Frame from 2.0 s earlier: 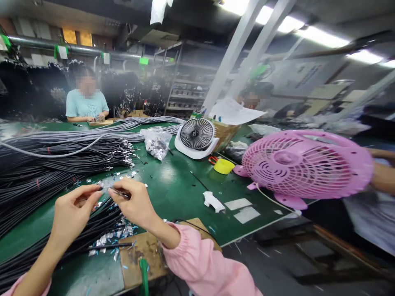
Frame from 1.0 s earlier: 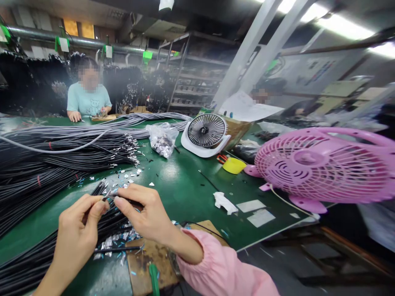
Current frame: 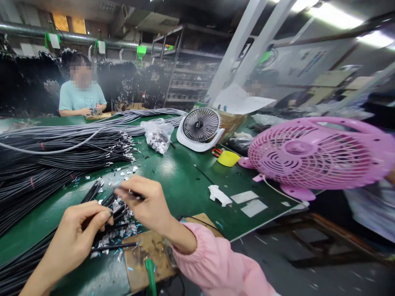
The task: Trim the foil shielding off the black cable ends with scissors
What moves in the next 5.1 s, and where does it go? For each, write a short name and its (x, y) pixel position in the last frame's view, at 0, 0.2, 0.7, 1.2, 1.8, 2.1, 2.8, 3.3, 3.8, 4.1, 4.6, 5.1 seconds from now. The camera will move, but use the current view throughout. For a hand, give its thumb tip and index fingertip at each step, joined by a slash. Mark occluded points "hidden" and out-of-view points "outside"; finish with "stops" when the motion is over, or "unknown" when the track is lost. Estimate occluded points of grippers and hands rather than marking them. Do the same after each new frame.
small dark thread snips: (134, 195) (132, 200) (125, 198) (131, 197) (127, 188) (128, 201) (130, 204) (132, 204) (131, 206) (128, 204) (128, 187) (157, 178)
black cable with foil end: (90, 221) (92, 217) (85, 213) (84, 213) (85, 220) (85, 222) (81, 223) (81, 219) (81, 223) (86, 220) (85, 216) (89, 211)
left hand: (109, 208)/(109, 229) (109, 204)/(110, 218) (101, 201)/(101, 214) (109, 203)/(107, 209) (105, 208)/(101, 220) (99, 206)/(103, 212) (93, 206)/(97, 213) (98, 205)/(97, 208) (91, 204)/(85, 237) (111, 212)/(109, 222) (108, 207)/(105, 216) (107, 201)/(105, 208)
right hand: (118, 191)/(111, 199) (112, 199)/(112, 202) (106, 196)/(115, 204) (109, 194)/(110, 200) (107, 202)/(111, 206) (108, 200)/(128, 213) (113, 197)/(108, 212) (115, 197)/(108, 209) (112, 201)/(111, 219) (109, 203)/(116, 212) (105, 202)/(120, 207) (133, 168)/(151, 188)

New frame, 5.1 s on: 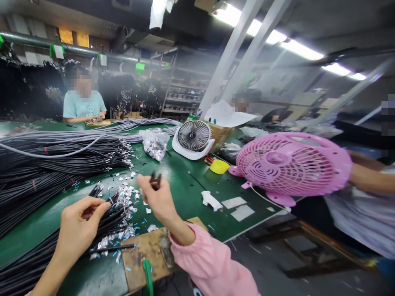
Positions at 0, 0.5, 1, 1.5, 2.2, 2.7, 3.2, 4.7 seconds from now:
small dark thread snips: (155, 182) (133, 204) (130, 204) (126, 197) (131, 206) (131, 205) (132, 200) (132, 198)
black cable with foil end: (91, 212) (90, 219) (89, 215) (79, 219) (83, 225) (84, 220) (89, 223) (92, 218)
left hand: (109, 202)/(106, 210) (110, 208)/(110, 209) (109, 207)/(110, 214) (94, 206)/(94, 211) (89, 209)/(99, 211) (100, 205)/(103, 222) (110, 212)/(107, 217) (107, 209)/(106, 216)
right hand: (134, 172)/(149, 191) (116, 199)/(118, 206) (114, 201)/(113, 211) (112, 199)/(109, 189) (110, 204)/(108, 215) (113, 203)/(110, 211) (114, 197)/(125, 211) (114, 196)/(121, 207)

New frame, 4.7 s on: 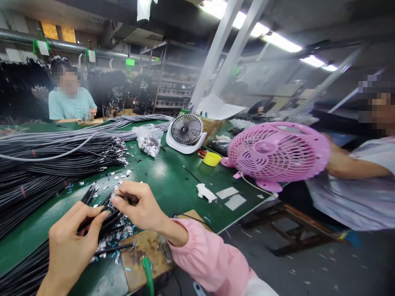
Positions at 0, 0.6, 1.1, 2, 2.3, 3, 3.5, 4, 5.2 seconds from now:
small dark thread snips: (128, 197) (135, 183) (116, 197) (123, 191) (122, 196) (123, 201) (130, 190) (112, 199) (116, 201)
black cable with foil end: (88, 221) (84, 222) (78, 219) (80, 216) (81, 217) (80, 216) (90, 219) hidden hidden
black cable with foil end: hidden hidden hidden hidden hidden hidden hidden (80, 199) (73, 218)
left hand: (103, 211)/(102, 218) (101, 209)/(100, 217) (96, 208)/(95, 216) (100, 206)/(97, 217) (100, 205)/(96, 224) (101, 206)/(99, 215) (92, 199)/(89, 206) (86, 197)/(82, 198) (91, 205)/(91, 202)
right hand: (109, 197)/(117, 208) (126, 177)/(123, 181) (103, 196)/(102, 204) (104, 193)/(109, 202) (107, 195)/(109, 202) (106, 199)/(104, 205) (112, 185)/(115, 199) (104, 200)/(101, 207) (99, 205)/(95, 197)

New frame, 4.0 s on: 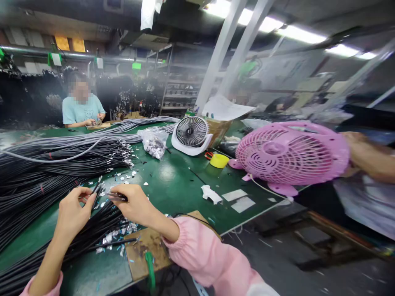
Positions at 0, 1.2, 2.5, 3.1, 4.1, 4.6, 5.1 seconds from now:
small dark thread snips: (118, 197) (122, 198) (125, 196) (128, 193) (127, 191) (127, 194) (123, 199)
black cable with foil end: (90, 196) (85, 211) (87, 217) (91, 215) (89, 210) (86, 215) (82, 214)
left hand: (95, 194)/(92, 195) (100, 200)/(100, 197) (102, 201)/(103, 208) (107, 203)/(108, 209) (107, 202)/(107, 209) (101, 201)/(104, 204) (97, 200)/(101, 195)
right hand: (111, 197)/(108, 203) (107, 200)/(103, 194) (104, 197)/(109, 204) (114, 202)/(116, 212) (110, 195)/(114, 199) (104, 197)/(115, 206) (107, 196)/(101, 200)

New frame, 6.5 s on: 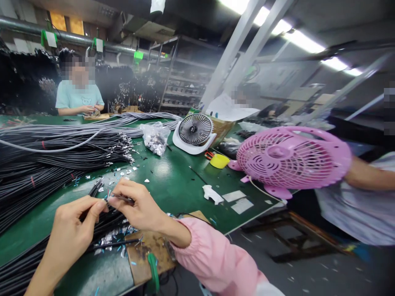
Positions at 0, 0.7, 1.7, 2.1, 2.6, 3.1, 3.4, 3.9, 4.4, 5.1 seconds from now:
small dark thread snips: (125, 200) (132, 183) (128, 191) (127, 181) (134, 181) (134, 182) (135, 181) (133, 184) (120, 202) (131, 195)
left hand: (104, 201)/(106, 217) (110, 204)/(104, 214) (106, 201)/(105, 206) (105, 203)/(104, 207) (102, 198)/(101, 208) (105, 199)/(101, 205) (107, 201)/(106, 206) (106, 201)/(102, 205) (107, 200)/(103, 206) (104, 202)/(106, 202)
right hand: (107, 199)/(115, 210) (113, 194)/(122, 201) (112, 192)/(122, 201) (112, 194)/(118, 197) (112, 186)/(121, 196) (113, 189)/(122, 199) (111, 192)/(122, 197) (112, 190)/(123, 200) (111, 203)/(119, 215) (110, 194)/(117, 202)

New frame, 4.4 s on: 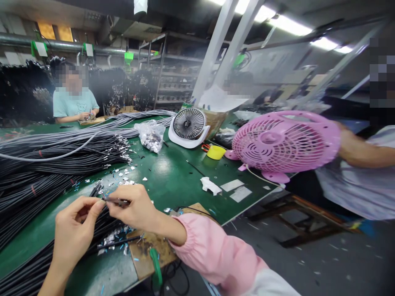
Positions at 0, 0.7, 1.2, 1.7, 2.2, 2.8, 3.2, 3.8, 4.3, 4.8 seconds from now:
small dark thread snips: (118, 202) (127, 194) (129, 191) (131, 206) (121, 212) (129, 191) (126, 198) (128, 193) (125, 195) (125, 199)
left hand: (105, 202)/(102, 208) (103, 204)/(105, 204) (100, 204)/(105, 213) (104, 202)/(103, 208) (105, 206)/(106, 208) (100, 203)/(103, 216) (101, 203)/(104, 213) (104, 203)/(104, 206) (103, 199)/(96, 196) (98, 202)/(98, 200)
right hand: (110, 205)/(118, 215) (107, 195)/(115, 202) (105, 198)/(111, 204) (115, 195)/(109, 192) (112, 199)/(108, 203) (106, 200)/(117, 207) (107, 201)/(107, 206) (109, 199)/(116, 207) (107, 196)/(112, 208) (106, 196)/(106, 211)

